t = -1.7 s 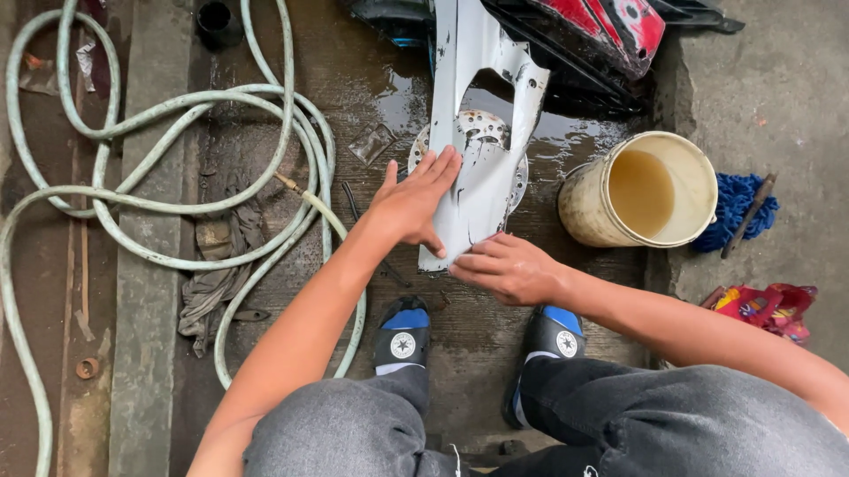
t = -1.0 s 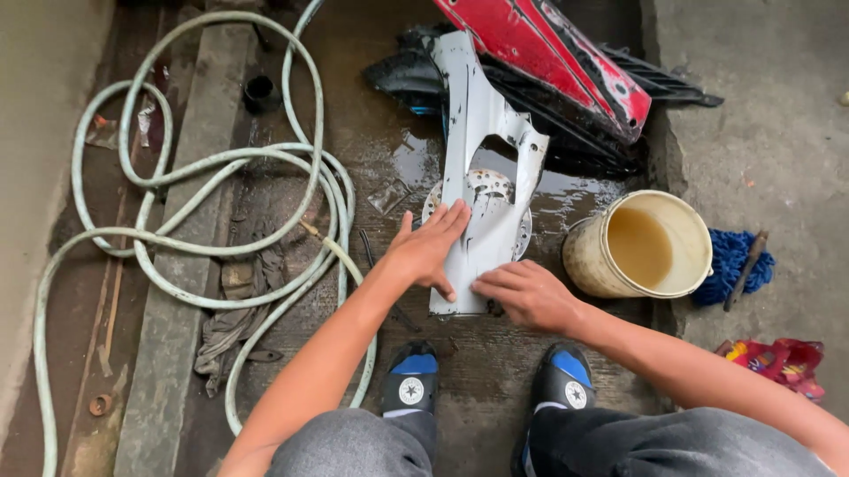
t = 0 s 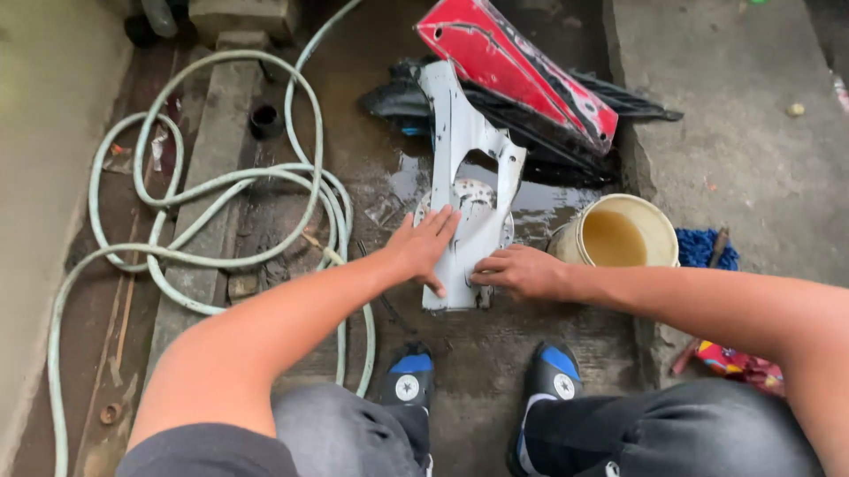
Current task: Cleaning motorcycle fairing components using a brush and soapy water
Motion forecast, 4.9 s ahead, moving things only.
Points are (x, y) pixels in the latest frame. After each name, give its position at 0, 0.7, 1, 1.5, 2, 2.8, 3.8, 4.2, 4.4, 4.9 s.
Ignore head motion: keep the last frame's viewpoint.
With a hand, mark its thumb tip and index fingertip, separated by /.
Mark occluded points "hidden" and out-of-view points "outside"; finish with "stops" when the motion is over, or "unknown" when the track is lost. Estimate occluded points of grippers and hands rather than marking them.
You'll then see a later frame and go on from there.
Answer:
small dark scrubbing pad: (484, 295) (482, 302) (479, 292) (489, 274) (488, 238) (485, 242) (473, 296) (477, 295) (479, 293) (483, 289)
left hand: (443, 298)/(456, 213) (443, 300)/(456, 208) (438, 296)/(454, 208) (438, 299)/(453, 209) (439, 297)/(454, 208) (438, 294)/(454, 205) (440, 293)/(456, 204) (432, 285)/(455, 201) (425, 269)/(455, 199) (438, 287)/(454, 200)
right hand: (501, 276)/(473, 274) (475, 276)/(451, 271) (476, 257)/(458, 249) (484, 250)/(472, 242) (492, 234)/(481, 226) (488, 241)/(479, 232) (465, 283)/(458, 281) (468, 277)/(459, 272) (466, 302)/(455, 298) (484, 290)/(467, 289)

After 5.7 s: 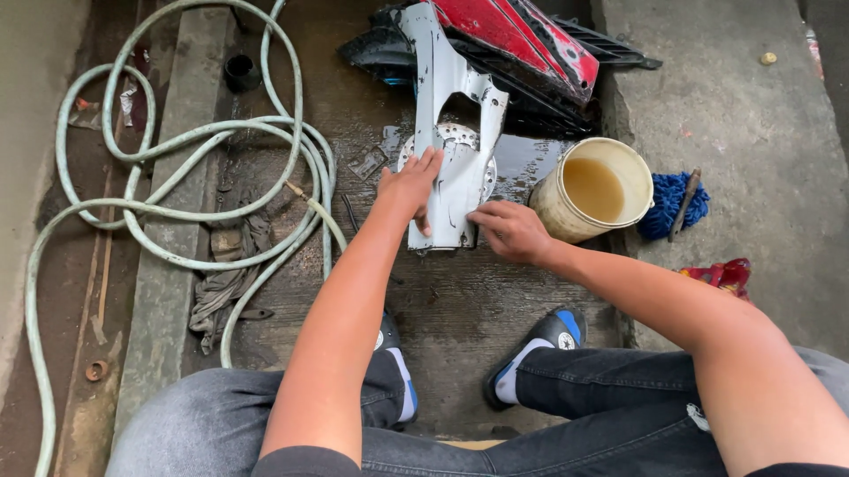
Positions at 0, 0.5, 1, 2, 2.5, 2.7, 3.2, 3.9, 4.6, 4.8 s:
small dark scrubbing pad: (475, 229) (467, 243) (473, 217) (484, 169) (481, 180) (476, 192) (478, 189) (485, 169) (469, 239) (469, 231)
right hand: (481, 222)/(472, 217) (463, 224)/(450, 221) (452, 235)/(434, 233) (493, 169)/(482, 160) (483, 179)/(474, 167) (479, 189)/(469, 181) (480, 188)/(471, 180) (485, 173)/(478, 165) (457, 207)/(446, 204) (461, 193)/(452, 185)

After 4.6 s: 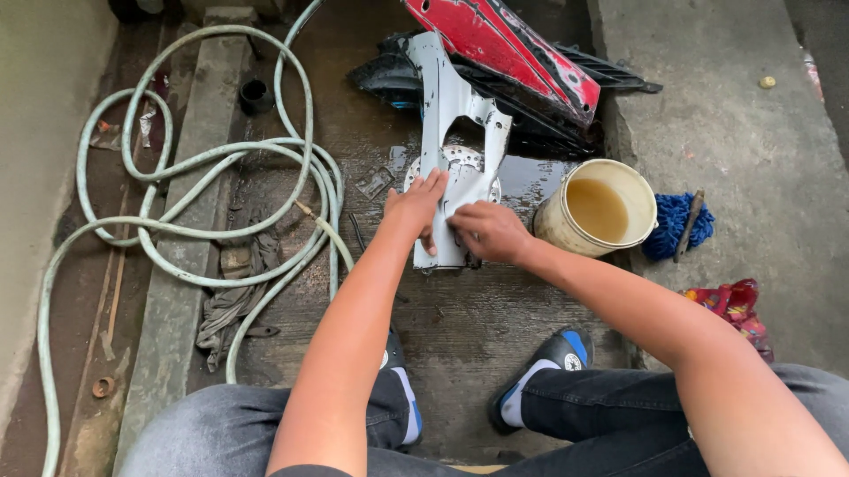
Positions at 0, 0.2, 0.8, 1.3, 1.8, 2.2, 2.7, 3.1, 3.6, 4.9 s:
small dark scrubbing pad: (472, 257) (472, 250) (473, 259) (463, 257) (468, 259) (472, 260) (473, 249) (474, 240) (473, 257) (491, 192)
right hand: (460, 226)/(450, 223) (464, 212)/(455, 204) (459, 226)/(451, 223) (459, 244)/(452, 242) (470, 263)/(459, 260) (479, 252)/(471, 248) (475, 262)/(467, 258) (472, 215)/(463, 208) (462, 232)/(450, 229) (498, 193)/(482, 175)

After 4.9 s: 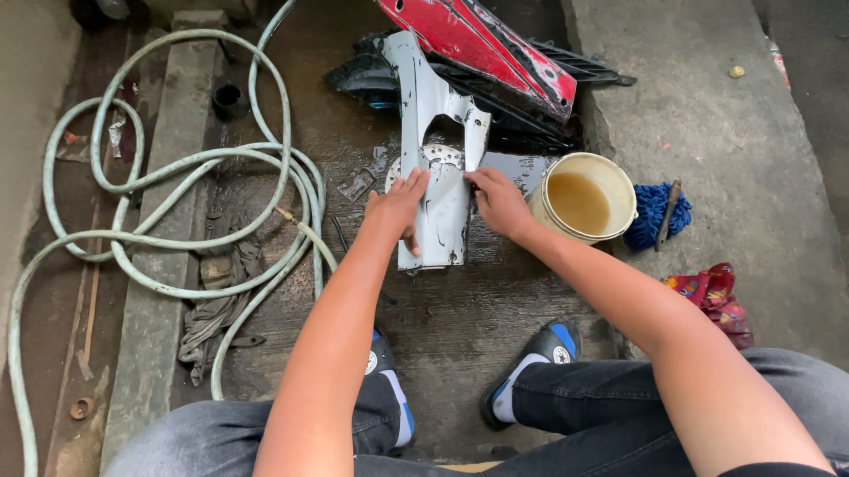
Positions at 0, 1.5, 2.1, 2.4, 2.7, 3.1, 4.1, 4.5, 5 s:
small dark scrubbing pad: (474, 189) (458, 258) (454, 255) (454, 253) hidden hidden (451, 258) stops
left hand: (417, 259)/(427, 174) (415, 258)/(427, 173) (416, 256)/(428, 171) (415, 256)/(428, 172) (404, 241)/(429, 172) (411, 252)/(426, 174) stops
right hand: (480, 191)/(464, 173) (451, 228)/(430, 211) (457, 246)/(434, 231) (462, 248)/(438, 232) (462, 262)/(434, 248) (462, 270)/(431, 260) (458, 254)/(432, 238) (460, 266)/(426, 256) (459, 249)/(431, 232)

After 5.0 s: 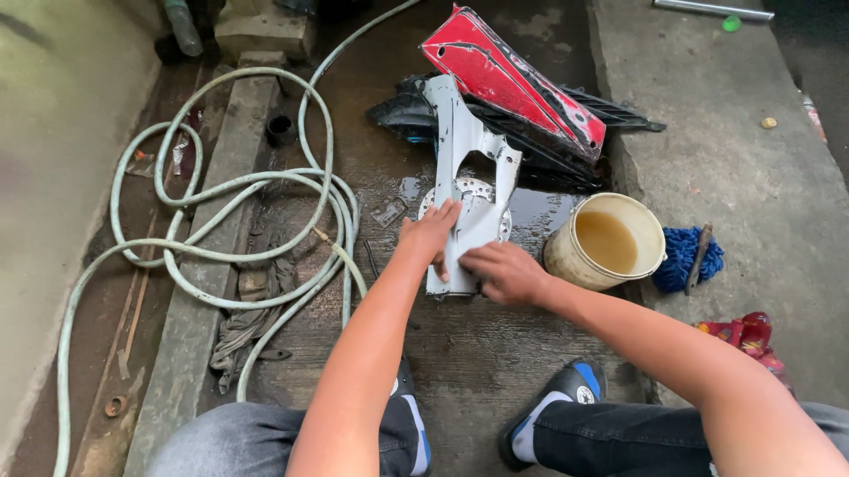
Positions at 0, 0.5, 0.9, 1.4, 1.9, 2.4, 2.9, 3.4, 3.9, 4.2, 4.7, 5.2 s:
small dark scrubbing pad: (478, 282) (475, 282) (478, 285) (483, 287) (481, 290) (479, 287) (477, 285) (482, 283) (488, 268) (490, 256) (482, 284) (482, 282)
right hand: (487, 279)/(460, 260) (483, 276)/(458, 259) (484, 295)/(454, 281) (500, 285)/(471, 270) (512, 304)/(480, 288) (505, 307)/(473, 291) (488, 286)/(458, 258) (492, 260)/(463, 233) (497, 262)/(469, 237) (499, 253)/(475, 230) (492, 268)/(461, 245) (492, 257)/(469, 231)

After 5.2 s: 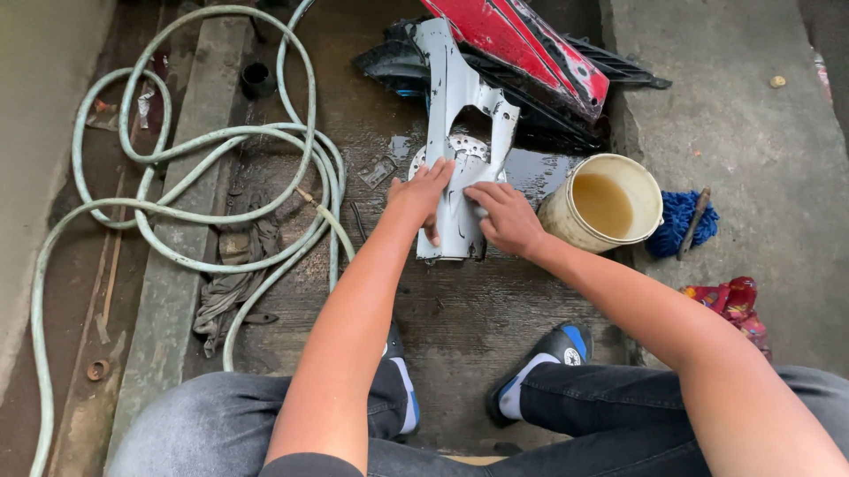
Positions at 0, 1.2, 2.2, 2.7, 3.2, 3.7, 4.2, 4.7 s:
small dark scrubbing pad: (478, 244) (476, 248) (479, 245) (481, 243) (475, 245) (483, 237) (494, 196) (480, 228)
right hand: (488, 217)/(465, 190) (492, 242)/(463, 219) (495, 265)/(459, 248) (489, 226)/(466, 195) (486, 235)/(456, 212) (493, 230)/(462, 202) (501, 204)/(488, 171) (491, 222)/(463, 195)

